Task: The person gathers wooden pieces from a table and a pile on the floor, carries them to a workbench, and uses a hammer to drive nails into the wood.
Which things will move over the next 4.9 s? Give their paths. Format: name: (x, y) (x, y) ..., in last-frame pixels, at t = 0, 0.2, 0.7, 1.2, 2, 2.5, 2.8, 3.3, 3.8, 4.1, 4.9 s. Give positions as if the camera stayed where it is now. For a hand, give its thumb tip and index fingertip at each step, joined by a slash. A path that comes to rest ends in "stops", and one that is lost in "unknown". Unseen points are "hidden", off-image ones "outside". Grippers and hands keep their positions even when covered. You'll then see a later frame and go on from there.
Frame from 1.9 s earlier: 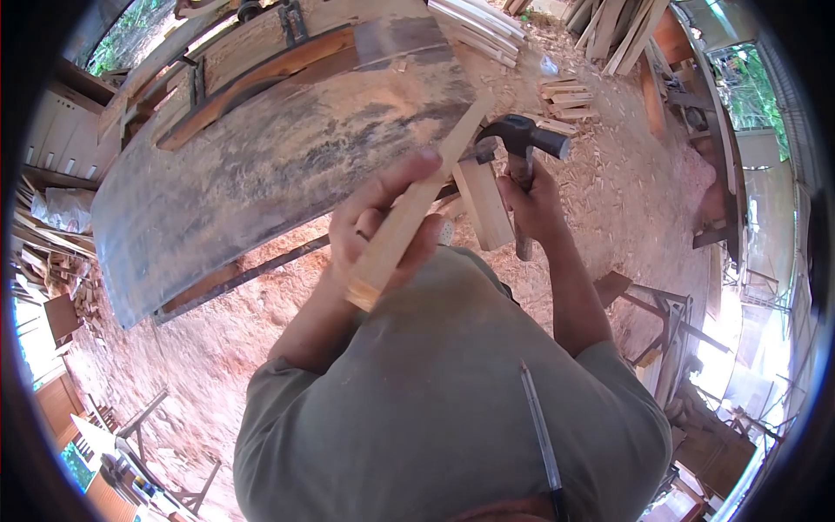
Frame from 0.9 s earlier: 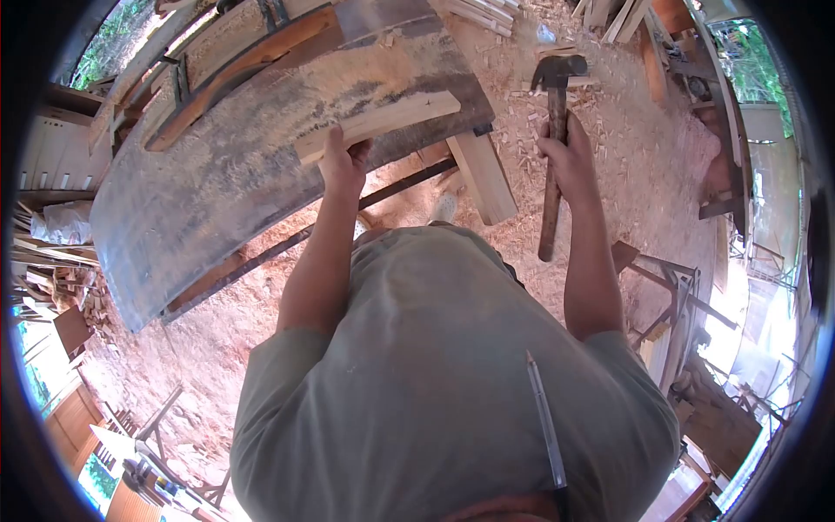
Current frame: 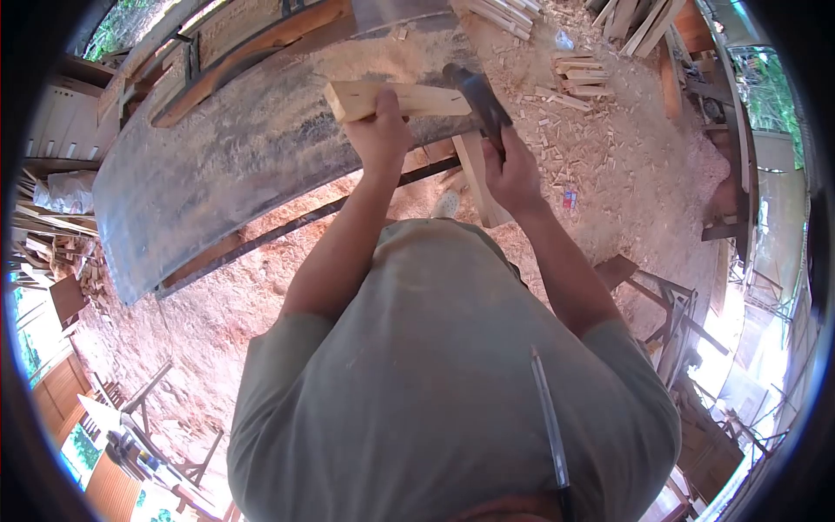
short pale wooden slat: (398, 99) (392, 104) (428, 114) (471, 121) (471, 130) stops
claw hammer with wooden handle: (493, 124) (505, 137) (532, 154) (508, 132) (548, 129) (553, 130) (552, 129) (564, 131) (538, 138) (548, 133) (572, 122)
left hand: (384, 87)/(380, 86) (357, 97)/(354, 98) (386, 119)/(406, 121) (448, 142)/(472, 157) (472, 147)/(447, 162) (469, 136)/(447, 155) (468, 137)/(445, 153) (464, 136)/(441, 152) (468, 135)/(446, 151) (464, 134)/(442, 151) (463, 135)/(438, 152)
right hand: (487, 142)/(497, 114) (500, 130)/(497, 124) (528, 129)/(524, 135) (493, 108)/(501, 117) (544, 117)/(546, 119) (547, 145)/(549, 144) (550, 139)/(551, 139) (557, 142)/(561, 138) (536, 152)/(543, 141) (542, 152)/(547, 145) (561, 141)/(563, 140)

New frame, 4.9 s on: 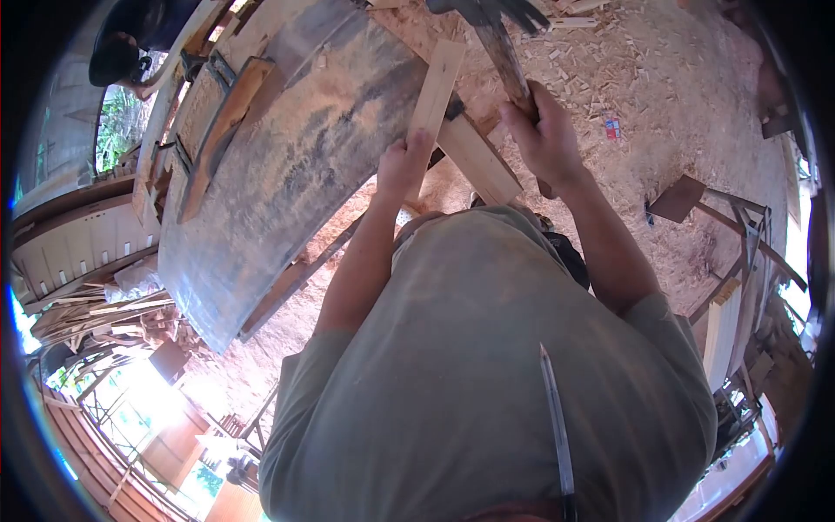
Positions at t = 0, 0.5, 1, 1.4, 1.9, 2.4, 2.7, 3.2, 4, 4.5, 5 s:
claw hammer with wooden handle: (511, 76) (514, 87) (522, 85) (501, 92) (527, 78) (521, 86) (479, 142) (522, 70) (508, 105) (498, 123) (500, 121)
right hand: (503, 107)/(512, 102) (506, 102)/(506, 81) (515, 94)/(519, 64) (500, 105)/(504, 65) (511, 94)/(522, 48) (513, 107)/(517, 77) (498, 146)/(489, 118) (514, 93)/(517, 57) (511, 135)/(508, 98) (514, 134)/(502, 104) (504, 147)/(487, 125)

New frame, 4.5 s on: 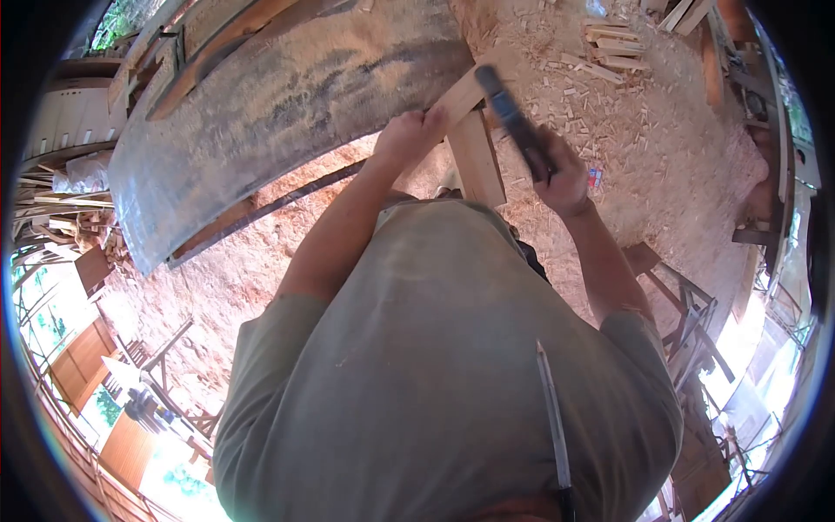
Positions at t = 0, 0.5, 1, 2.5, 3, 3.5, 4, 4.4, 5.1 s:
short pale wooden slat: (447, 114) (448, 110) (445, 102) (447, 106) (445, 104) (452, 101) (449, 100) (446, 105) (329, 191)
claw hammer with wooden handle: (524, 134) (518, 133) (491, 131) (532, 118) (527, 116) (556, 97) (581, 106) (587, 107) (475, 146)
left hand: (441, 111)/(426, 131) (427, 122)/(418, 134) (433, 132)/(431, 122) (447, 99)/(426, 114) (447, 98)/(426, 114) (450, 96)/(428, 112) (444, 98)/(423, 110) (441, 94)/(433, 101) (323, 216)/(348, 237)
right hand: (534, 151)/(538, 120) (511, 157)/(504, 131) (503, 166)/(516, 140) (531, 155)/(542, 147) (532, 151)/(543, 140) (546, 138)/(559, 132) (555, 142)/(565, 139) (568, 132)/(571, 144) (449, 157)/(450, 164)

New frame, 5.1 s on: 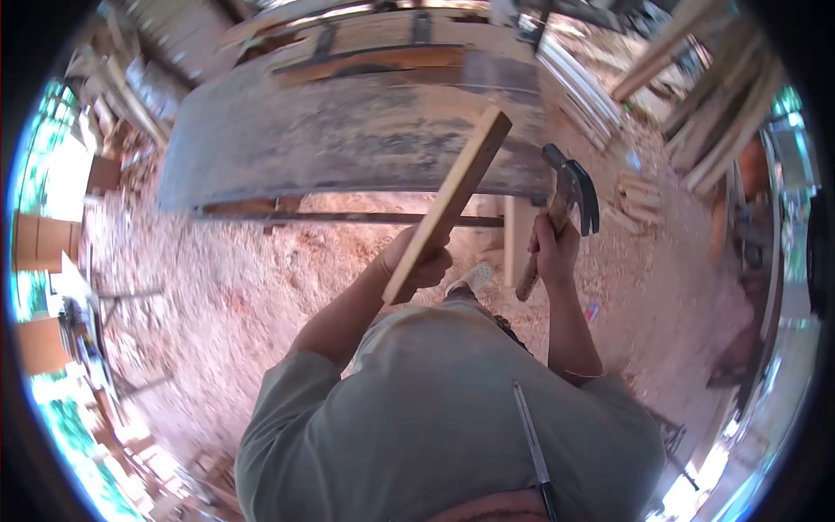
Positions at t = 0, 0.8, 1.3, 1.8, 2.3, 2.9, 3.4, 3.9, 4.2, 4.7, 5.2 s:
short pale wooden slat: (449, 202) (195, 344) (186, 380) (245, 416) (133, 307) (95, 244) (78, 220) (81, 222) (77, 231) (86, 259) (74, 233)
claw hammer with wooden handle: (558, 213) (185, 295) (124, 283) (206, 264) (180, 278) (151, 186) (141, 163) (109, 158) (81, 174) (69, 191) (64, 193)
left hand: (432, 220)/(446, 244) (211, 363)/(219, 359) (192, 382)/(199, 388) (242, 405)/(252, 412) (133, 312)/(137, 314) (94, 250)/(99, 249) (76, 228)/(81, 221) (81, 223)/(84, 223) (77, 229)/(80, 232) (85, 257)/(87, 259) (74, 235)/(76, 234)
right hand: (539, 215)/(536, 222) (183, 300)/(190, 300) (126, 287)/(127, 281) (204, 268)/(212, 270) (181, 272)/(181, 277) (152, 187)/(152, 190) (141, 166)/(140, 167) (107, 159)/(111, 159) (80, 177)/(82, 176) (66, 189)/(68, 187) (60, 185)/(61, 185)

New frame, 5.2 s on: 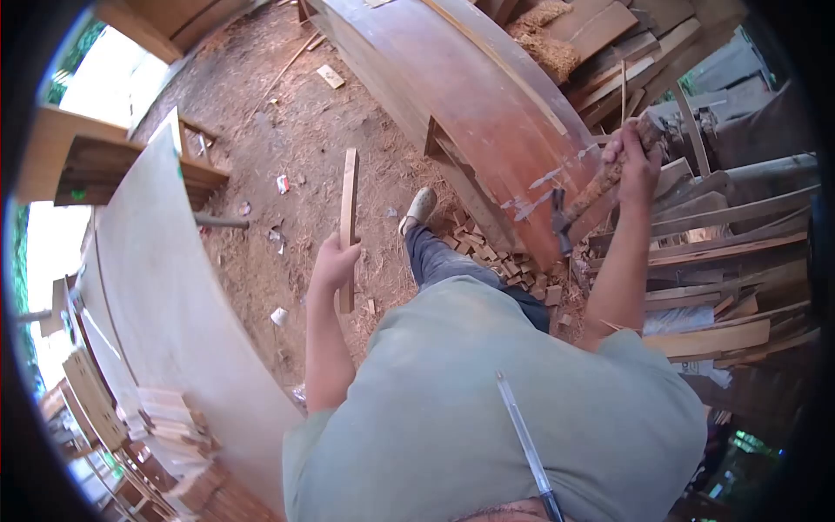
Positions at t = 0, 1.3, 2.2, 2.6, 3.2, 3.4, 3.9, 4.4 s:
short pale wooden slat: (348, 230) (433, 127) (388, 107) (388, 111) (396, 112) stops
claw hammer with wooden handle: (595, 189) (449, 44) (484, 96) (472, 91) (442, 125) (455, 120) (446, 131) (443, 117)
left hand: (353, 251)/(355, 243) (422, 129)/(432, 146) (390, 106)/(373, 114) (395, 102)/(400, 115) (409, 105)/(415, 113) (407, 105)/(408, 115) (405, 107)/(408, 117) (386, 108)/(409, 113)
right hand: (629, 123)/(625, 132) (460, 4)/(463, 12) (504, 91)/(483, 97) (465, 97)/(462, 98) (457, 129)/(454, 118) (461, 129)/(462, 122) (457, 122)/(462, 117) (457, 122)/(459, 116)

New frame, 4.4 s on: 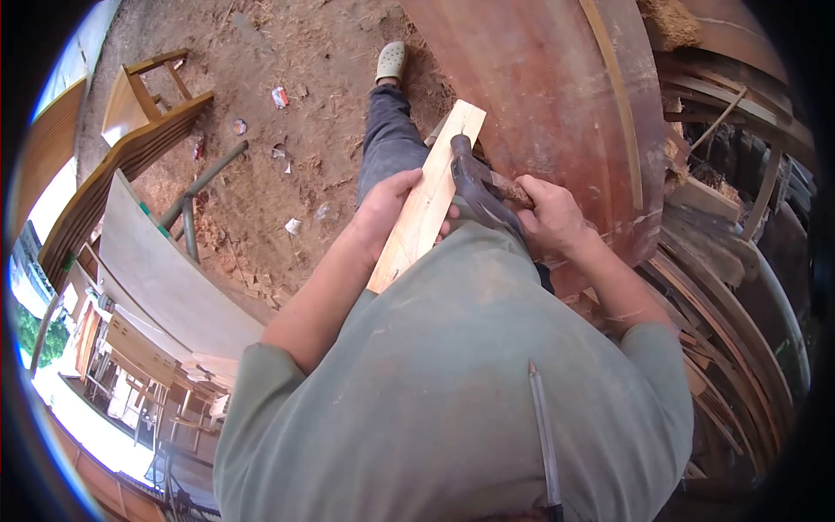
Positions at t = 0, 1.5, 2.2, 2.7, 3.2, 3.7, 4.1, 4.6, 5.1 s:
short pale wooden slat: (429, 197) (425, 192) (216, 194) (152, 106) outside hidden hidden hidden hidden
claw hammer with wooden handle: (498, 187) (519, 159) (471, 115) outside outside hidden hidden hidden hidden
left hand: (417, 171)/(452, 192) (415, 163)/(446, 188) (215, 192)/(233, 182) (147, 125)/(163, 106) outside unknown
right hand: (513, 210)/(520, 196) (518, 172)/(523, 172) (460, 120)/(466, 132) (327, 26)/(338, 44) outside unknown

